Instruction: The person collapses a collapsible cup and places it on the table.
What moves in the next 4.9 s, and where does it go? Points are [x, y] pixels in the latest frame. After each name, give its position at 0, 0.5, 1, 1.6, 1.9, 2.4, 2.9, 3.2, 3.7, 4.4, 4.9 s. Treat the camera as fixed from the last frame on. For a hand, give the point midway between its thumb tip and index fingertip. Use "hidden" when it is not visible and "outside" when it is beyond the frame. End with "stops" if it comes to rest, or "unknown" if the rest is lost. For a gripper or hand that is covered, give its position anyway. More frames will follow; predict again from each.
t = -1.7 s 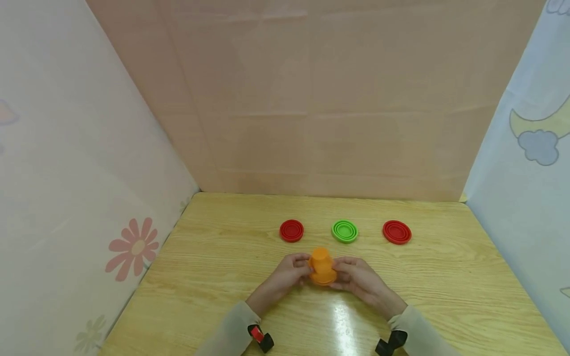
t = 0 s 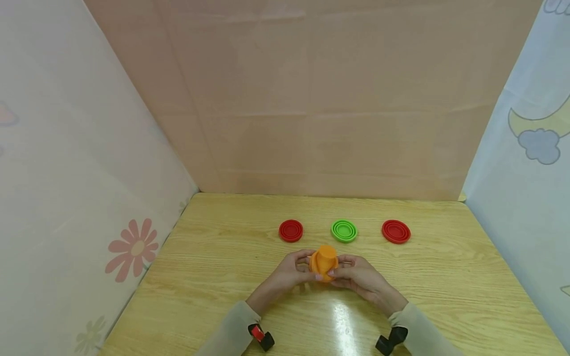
left hand: [326, 268] [323, 267] [321, 266] [321, 267] [319, 267] [318, 263] [318, 264] [319, 266] [315, 263] [318, 263] [323, 273]
right hand: [333, 272] [332, 272] [330, 273] [329, 270] [330, 268] [331, 262] [332, 260] [333, 259] [335, 262] [334, 263] [331, 266]

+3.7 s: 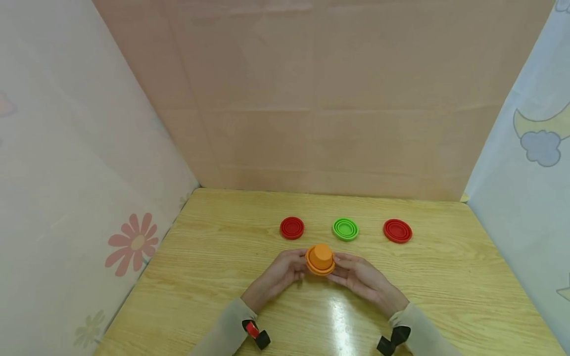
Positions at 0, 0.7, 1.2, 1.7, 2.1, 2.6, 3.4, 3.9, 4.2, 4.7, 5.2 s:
orange collapsible cup: [321, 260] [319, 267] [322, 271] [323, 273] [323, 272] [326, 267] [326, 272] [322, 270] stops
left hand: [316, 261] [320, 261] [324, 271] [321, 271] [322, 268] [324, 265] [323, 270] [319, 265] stops

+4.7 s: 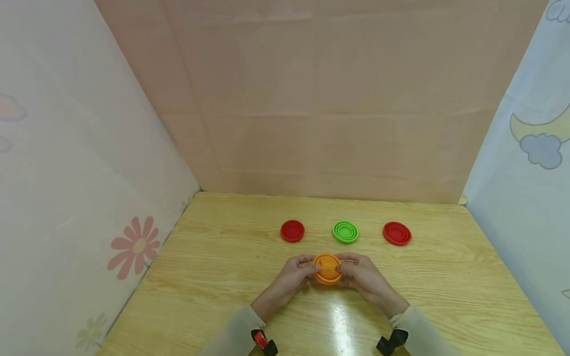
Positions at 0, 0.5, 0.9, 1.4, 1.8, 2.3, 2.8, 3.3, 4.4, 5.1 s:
right hand: [339, 266] [337, 269] [336, 270] [336, 270] [337, 268] [337, 269] [334, 270] [339, 264] [338, 271] [334, 277]

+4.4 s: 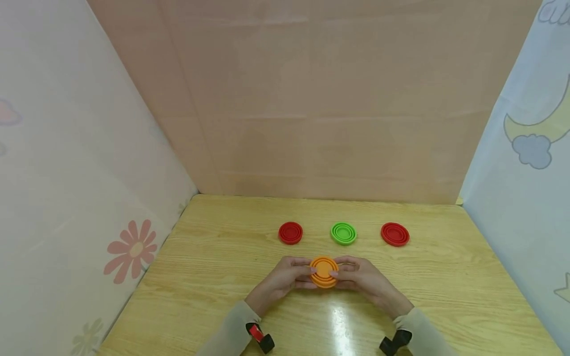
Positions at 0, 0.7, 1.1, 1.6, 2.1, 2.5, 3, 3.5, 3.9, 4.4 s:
orange collapsible cup: [324, 272] [324, 276] [325, 271] [323, 266] [323, 268] [323, 269] [324, 271] [321, 270] [318, 270] [302, 263]
left hand: [322, 271] [322, 275] [320, 269] [320, 269] [319, 267] [319, 267] [320, 269] [316, 270] [314, 269] [299, 262]
right hand: [336, 272] [332, 278] [335, 274] [336, 272] [336, 268] [340, 265] [340, 270] [338, 271] [335, 271] [318, 264]

